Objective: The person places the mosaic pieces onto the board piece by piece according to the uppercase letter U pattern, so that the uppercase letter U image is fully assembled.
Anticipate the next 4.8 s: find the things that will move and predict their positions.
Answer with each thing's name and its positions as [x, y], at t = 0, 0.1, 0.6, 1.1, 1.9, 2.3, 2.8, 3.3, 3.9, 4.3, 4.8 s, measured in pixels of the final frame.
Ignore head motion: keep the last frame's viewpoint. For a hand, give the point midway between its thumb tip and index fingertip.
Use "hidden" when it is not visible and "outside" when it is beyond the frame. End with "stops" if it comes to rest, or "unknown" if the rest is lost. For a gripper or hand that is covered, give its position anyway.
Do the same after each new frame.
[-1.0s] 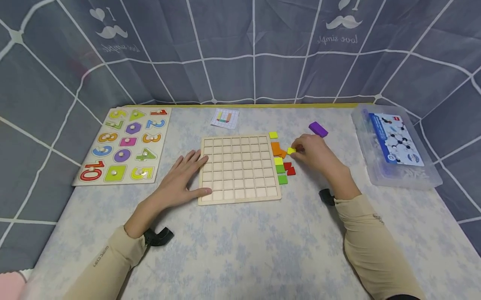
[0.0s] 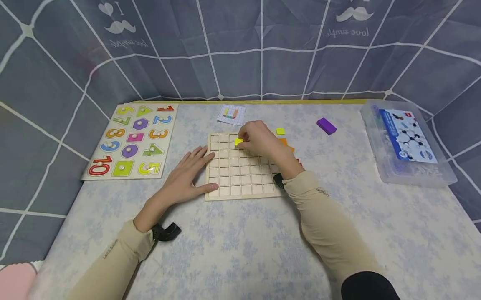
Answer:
yellow square tile: [238, 142] [234, 142] [226, 143] stops
yellow square tile: [280, 131] [280, 131] [280, 131] [280, 131] [280, 131] [280, 130] [283, 130] [270, 128] [234, 143] [227, 150] [225, 152]
right hand: [235, 143] [230, 143] [224, 146] [221, 145] [274, 125] [278, 130] [282, 132] [269, 129] [231, 145] [225, 151] [225, 152]

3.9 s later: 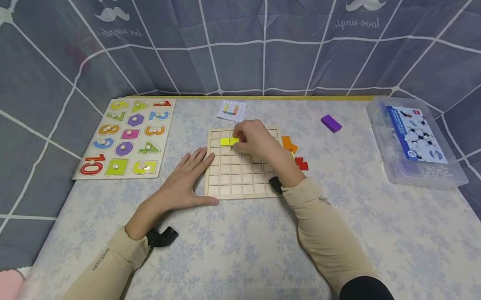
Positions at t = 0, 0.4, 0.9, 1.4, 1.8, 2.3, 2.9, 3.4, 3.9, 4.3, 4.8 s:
yellow square tile: [234, 141] [228, 149] stops
orange square tile: [288, 146] [288, 146] [288, 146] [288, 146] [288, 146] [288, 146] [288, 143] [265, 141] [255, 140] stops
right hand: [232, 143] [226, 150] [225, 150] [235, 150] [277, 141] [284, 144] [284, 144] [261, 144] [251, 143] [263, 140] [285, 137]

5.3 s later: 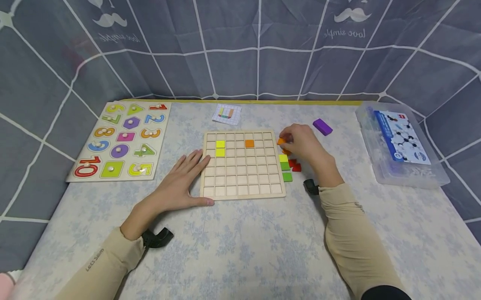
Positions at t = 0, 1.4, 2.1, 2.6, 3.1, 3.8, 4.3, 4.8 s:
orange square tile: [281, 142] [253, 152] stops
orange square tile: [286, 152] [286, 152] [286, 152] [286, 152] [288, 151] [285, 146] [267, 151] [254, 159]
right hand: [278, 142] [249, 153] [254, 148] [282, 141] [286, 150] [284, 147] [265, 153] [251, 161]

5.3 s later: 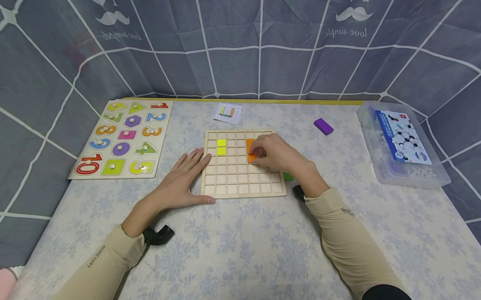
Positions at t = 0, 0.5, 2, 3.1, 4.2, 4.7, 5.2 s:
yellow square tile: [284, 157] [284, 157] [281, 146] [223, 160] stops
right hand: [248, 160] [268, 145] [280, 146] [222, 156] [249, 154] [284, 157] [291, 163]

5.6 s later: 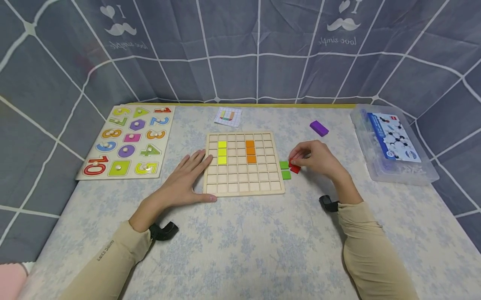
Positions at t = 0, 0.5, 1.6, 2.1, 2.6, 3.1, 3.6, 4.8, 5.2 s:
red quarter-circle tile: [292, 162] [275, 163] [253, 167] stops
red quarter-circle tile: [295, 169] [295, 169] [295, 169] [295, 169] [295, 169] [295, 168] [297, 167] [297, 156] [273, 158]
right hand: [289, 161] [274, 159] [251, 165] [255, 162] [286, 160] [294, 170] [294, 170] [294, 156] [272, 157]

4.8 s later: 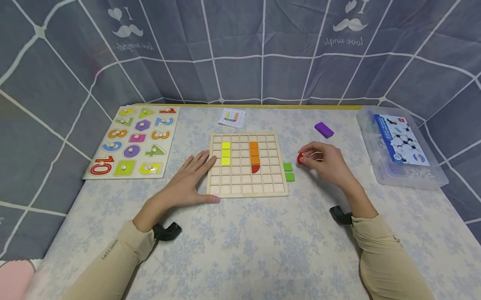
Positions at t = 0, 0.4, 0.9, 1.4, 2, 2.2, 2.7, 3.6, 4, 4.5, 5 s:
red quarter-circle tile: [301, 157] [276, 160] [234, 164] [226, 169] stops
right hand: [298, 158] [275, 158] [231, 162] [223, 166] [222, 171] [225, 171] [252, 166] [286, 167] [286, 166] [286, 161] [288, 160]

